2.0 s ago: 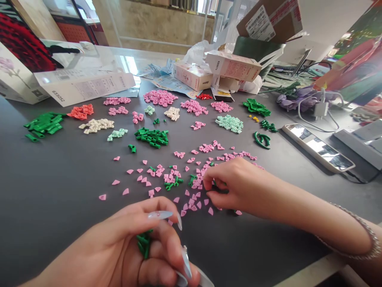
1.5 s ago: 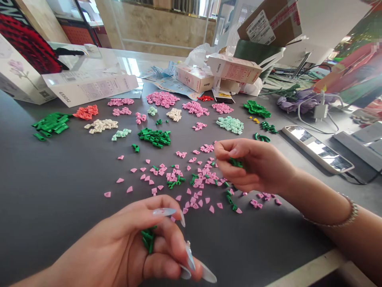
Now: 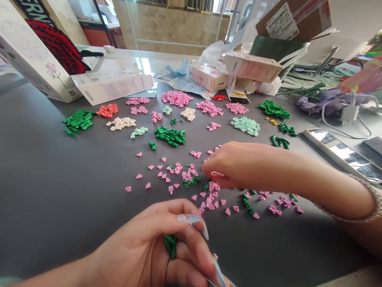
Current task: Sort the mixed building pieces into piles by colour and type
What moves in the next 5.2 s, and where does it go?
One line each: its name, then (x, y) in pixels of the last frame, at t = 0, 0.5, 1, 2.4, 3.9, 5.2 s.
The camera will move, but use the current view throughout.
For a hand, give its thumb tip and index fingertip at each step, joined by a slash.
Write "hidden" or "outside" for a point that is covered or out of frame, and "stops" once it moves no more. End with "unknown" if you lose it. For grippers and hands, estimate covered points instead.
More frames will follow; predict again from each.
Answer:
bunch of green stem pieces: (170, 245) (169, 245) (169, 246) (169, 248) (170, 258) (170, 255)
bunch of small green connector pieces: hidden hidden (234, 157) (214, 149) hidden hidden
left hand: (195, 221)/(199, 230) (193, 220)/(200, 232) (197, 220)/(201, 230) (195, 224)/(198, 235) (198, 230)/(198, 241) (197, 231)/(200, 242)
right hand: (218, 176)/(223, 183) (220, 175)/(221, 182) (217, 160)/(230, 155) (205, 160)/(212, 159) (195, 180)/(200, 185) (189, 188)/(193, 187)

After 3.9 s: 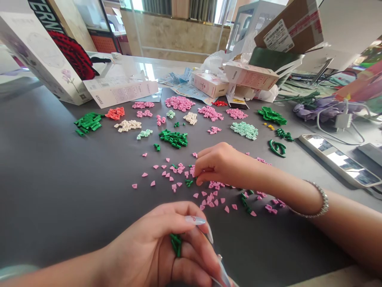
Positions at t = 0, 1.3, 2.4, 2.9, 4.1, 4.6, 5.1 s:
bunch of small green connector pieces: hidden hidden hidden (204, 176) (245, 119) (249, 134) (252, 147)
left hand: (200, 220)/(200, 230) (200, 222)/(202, 231) (202, 223)/(202, 236) (201, 224)/(203, 238) (204, 225)/(205, 245) (203, 224)/(204, 238) (202, 221)/(201, 238)
right hand: (197, 179)/(202, 184) (191, 186)/(195, 185) (196, 176)/(200, 180) (213, 174)/(212, 183) (237, 108)/(240, 119) (232, 111)/(232, 128) (243, 170)/(245, 176)

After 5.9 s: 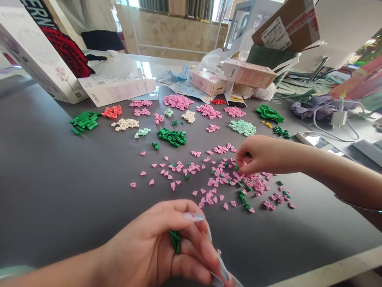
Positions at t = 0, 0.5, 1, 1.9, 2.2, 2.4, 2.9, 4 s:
bunch of green stem pieces: (175, 241) (175, 241) (175, 244) (175, 243) (175, 244) (174, 245) (174, 245) (173, 249)
bunch of small green connector pieces: (247, 155) (259, 142) (251, 149) hidden hidden hidden (242, 155) hidden
left hand: (200, 219)/(202, 235) (205, 219)/(205, 233) (202, 223)/(199, 238) (204, 221)/(205, 242) (203, 220)/(206, 243) (203, 221)/(204, 245) (204, 223)/(207, 246) (204, 224)/(205, 250)
right hand: (245, 171)/(250, 174) (238, 141)/(256, 141) (227, 163)/(244, 170) (228, 167)/(228, 177) (239, 165)/(237, 178) (237, 163)/(236, 176) (224, 168)/(228, 170) (226, 186)/(227, 198)

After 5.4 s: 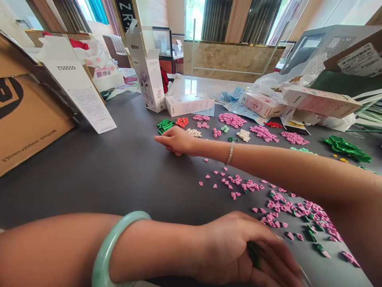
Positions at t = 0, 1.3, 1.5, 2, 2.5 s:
bunch of green stem pieces: (254, 254) (256, 257) (258, 254) (256, 240) (259, 232)
left hand: (270, 246)/(295, 274) (278, 258)/(303, 283) (277, 257)/(305, 279) (264, 214)/(305, 244) (231, 173)/(305, 218)
right hand: (154, 138)/(167, 144) (158, 145)/(161, 152) (159, 142)/(161, 149) (160, 132)/(161, 142) (258, 178)/(254, 193)

